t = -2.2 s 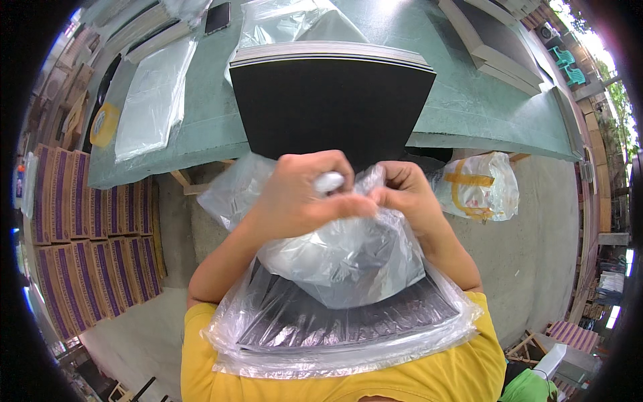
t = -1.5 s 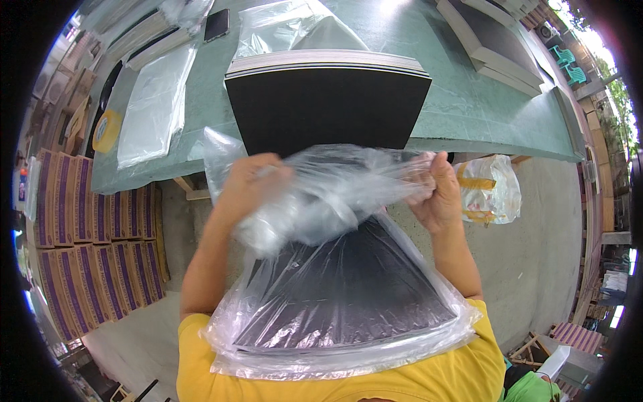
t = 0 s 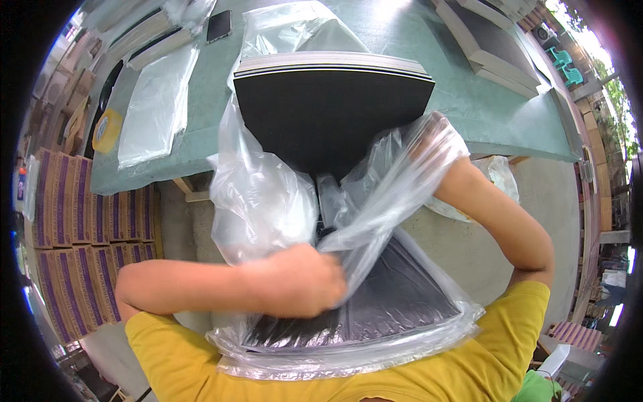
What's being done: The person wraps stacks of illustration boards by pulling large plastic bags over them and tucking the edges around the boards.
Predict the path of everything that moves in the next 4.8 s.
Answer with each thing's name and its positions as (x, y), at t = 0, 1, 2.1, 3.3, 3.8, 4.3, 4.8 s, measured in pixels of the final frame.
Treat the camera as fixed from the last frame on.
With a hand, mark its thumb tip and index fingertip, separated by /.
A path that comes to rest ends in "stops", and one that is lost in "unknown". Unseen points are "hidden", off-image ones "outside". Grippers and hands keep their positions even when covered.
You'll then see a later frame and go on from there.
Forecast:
bunch of clear plastic bags: (263, 206) (234, 180) (251, 203) (283, 187) (295, 191) (281, 193) (266, 112)
black and white illustration board: (332, 123) (327, 150) (347, 265) (346, 274) stops
clear plastic bag: (387, 196) (322, 103) (348, 270) (346, 279) stops
clear plastic bag: hidden hidden hidden hidden hidden (354, 207) (362, 187)
left hand: (308, 274)/(313, 268) (209, 120)/(221, 79) (270, 222)/(270, 220) (300, 134)/(302, 135) (319, 154)/(314, 156) (306, 218)/(317, 196) (312, 179)/(297, 170)
right hand: (417, 164)/(412, 149) (441, 121)/(424, 75) (382, 211)/(381, 209) (355, 206)/(345, 187) (361, 204)/(370, 219) (388, 158)/(376, 171) (399, 157)/(375, 188)

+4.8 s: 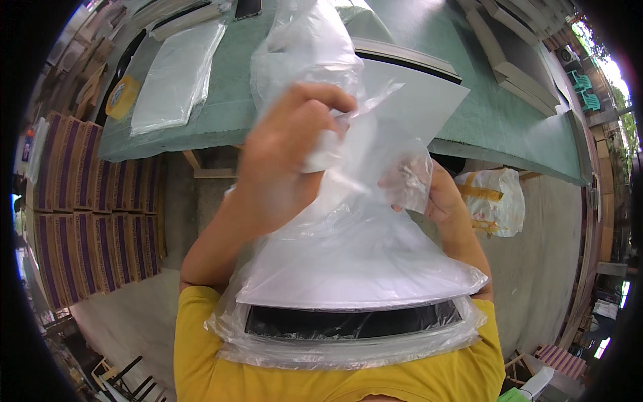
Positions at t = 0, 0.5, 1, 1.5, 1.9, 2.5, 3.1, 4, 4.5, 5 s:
bunch of clear plastic bags: (306, 85) (312, 160) (311, 174) (316, 182) (247, 175) (254, 187) (262, 177) (238, 163) (223, 166) (249, 139)
black and white illustration board: (382, 126) (382, 126) (382, 126) (382, 126) (382, 126) (382, 126) (382, 126) (382, 126) (382, 126) (373, 145)
clear plastic bag: (387, 176) (372, 178) (368, 186) (375, 165) (357, 177) (344, 162) (372, 176) (375, 182) (305, 144) (372, 102)
left hand: (342, 160)/(331, 147) (285, 191)/(300, 180) (378, 201)/(361, 175) (344, 170)/(329, 179) (256, 149)/(251, 134) (256, 155)/(252, 155) (330, 137)/(333, 144) (291, 221)/(289, 218) (210, 117)/(208, 110) (253, 83)/(259, 67)
right hand: (423, 153)/(396, 180) (418, 157)/(422, 163) (393, 173)/(388, 169) (401, 179)/(400, 167) (423, 200)/(415, 203) (414, 141)/(401, 179) (385, 133)/(373, 143) (419, 185)/(416, 171) (434, 164)/(421, 134) (481, 142)/(481, 120)

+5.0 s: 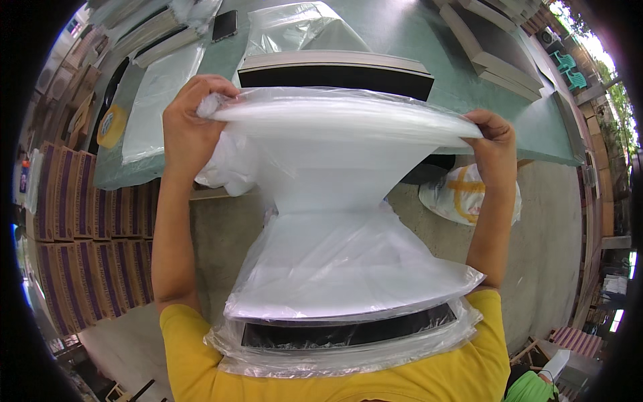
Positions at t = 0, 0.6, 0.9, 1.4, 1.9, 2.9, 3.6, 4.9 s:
bunch of clear plastic bags: (229, 161) (240, 206) (236, 223) (271, 192) (302, 179) (301, 207) (291, 206) (238, 164)
black and white illustration board: (342, 156) (342, 274) (345, 291) stops
clear plastic bag: (342, 113) (342, 278) (345, 295) stops
clear plastic bag: hidden hidden hidden hidden hidden (343, 191) (330, 208) (367, 202)
left hand: (227, 107)/(231, 91) (272, 215)/(271, 213) (256, 213)/(259, 200) (336, 193)/(331, 190) (316, 123)/(314, 121) (321, 190)/(323, 179) (288, 171)/(293, 154) (262, 194)/(274, 186)
right hand: (460, 138)/(457, 115) (388, 209)/(386, 209) (454, 178)/(427, 179) (343, 222)/(340, 218) (346, 185)/(344, 166) (351, 200)/(343, 205) (333, 222)/(337, 208) (386, 203)/(375, 208)

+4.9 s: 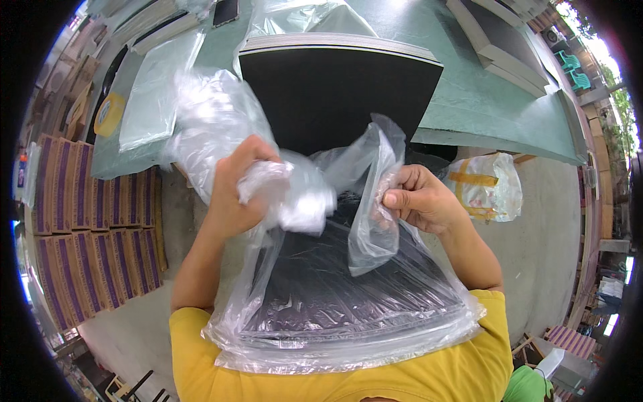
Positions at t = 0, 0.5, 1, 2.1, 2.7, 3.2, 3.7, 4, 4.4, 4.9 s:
bunch of clear plastic bags: (236, 151) (261, 164) (243, 162) (271, 100) (258, 146) (226, 146) (181, 152) (185, 143) (200, 144) (238, 190)
black and white illustration board: (337, 111) (337, 111) (337, 111) (337, 111) (337, 111) (337, 111) (334, 126) (337, 137) (332, 159) (347, 218)
clear plastic bag: (372, 191) (375, 200) (354, 190) (417, 171) hidden hidden (287, 83) (324, 92) (315, 97) (341, 249)
left hand: (262, 182)/(275, 173) (316, 219)/(319, 209) (258, 169)/(260, 165) (290, 152)/(286, 147) (265, 223)/(267, 214) (246, 212)/(239, 211) (212, 123)/(218, 73) (229, 114)/(241, 64) (219, 138)/(216, 122) (289, 202)/(291, 194)
right hand: (391, 193)/(380, 197) (412, 155)/(405, 149) (388, 138)/(375, 154) (322, 180)/(328, 171) (405, 194)/(396, 179) (374, 171)/(368, 163) (440, 111)/(429, 62) (451, 126)/(439, 78) (470, 134)/(458, 102) (391, 200)/(392, 199)

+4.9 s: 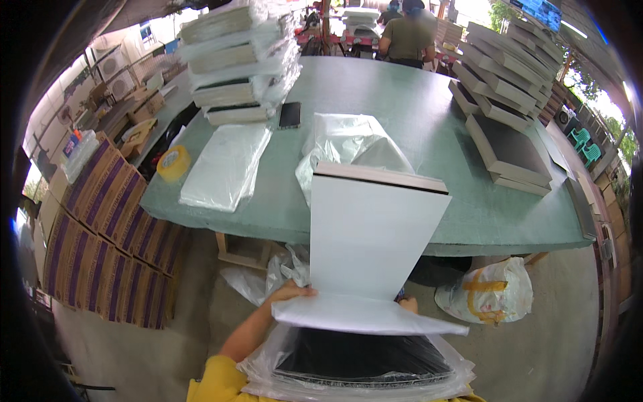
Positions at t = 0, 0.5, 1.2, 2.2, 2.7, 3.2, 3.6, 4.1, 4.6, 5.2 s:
bunch of clear plastic bags: (271, 276) (283, 274) (269, 280) (270, 280) (277, 274) (291, 275) (315, 254) (325, 253) (332, 254) (320, 238)
black and white illustration board: (362, 314) (393, 323) (354, 331) (364, 328) stops
clear plastic bag: (362, 317) (451, 314) (385, 323) (364, 331) stops
left hand: (314, 295)/(316, 289) (324, 347)/(328, 336) (312, 306)/(311, 301) (339, 294)/(338, 283) (355, 293)/(355, 283) (367, 257)/(357, 251) (294, 189)/(305, 206) (356, 263)/(350, 239) (331, 250)/(328, 234) (372, 275)/(371, 243)
right hand: (402, 304)/(403, 303) (387, 366)/(352, 354) (350, 311)/(345, 305) (364, 303)/(359, 297) (377, 312)/(361, 304) (362, 279)/(356, 269) (365, 251)/(359, 240) (377, 252)/(373, 239) (409, 273)/(408, 277) (401, 248)/(374, 247)

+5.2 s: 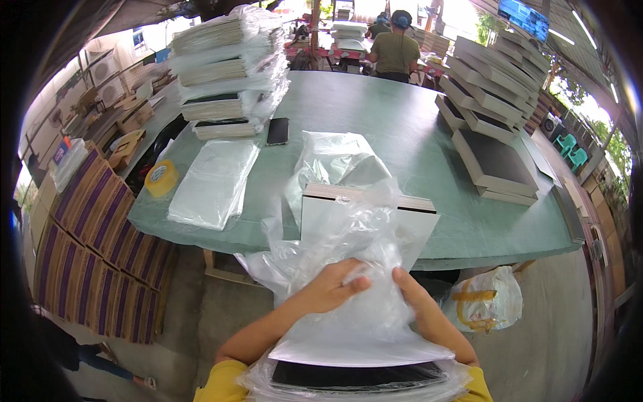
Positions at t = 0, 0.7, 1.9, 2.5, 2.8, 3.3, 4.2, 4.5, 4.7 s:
bunch of clear plastic bags: (316, 256) (253, 232) (298, 261) (307, 267) (249, 285) (300, 258) (289, 252) (311, 235) (311, 238)
clear plastic bag: (367, 251) (352, 297) (363, 308) (379, 254) (372, 301) (359, 284) (360, 274) (372, 265) (353, 300)
left hand: (368, 292)/(366, 261) (247, 255)/(242, 237) (303, 274)/(303, 251) (353, 300)/(354, 276) (244, 286)/(243, 281) (367, 289)/(364, 280) (355, 296)/(352, 279) (356, 282)/(354, 270) (349, 282)/(353, 269)
right hand: (395, 266)/(369, 264) (389, 293)/(387, 268) (393, 285)/(392, 293) (400, 252)/(393, 269) (434, 271)/(426, 272) (372, 251)/(370, 272) (367, 291)/(373, 290) (397, 251)/(383, 251) (352, 358)/(332, 347)

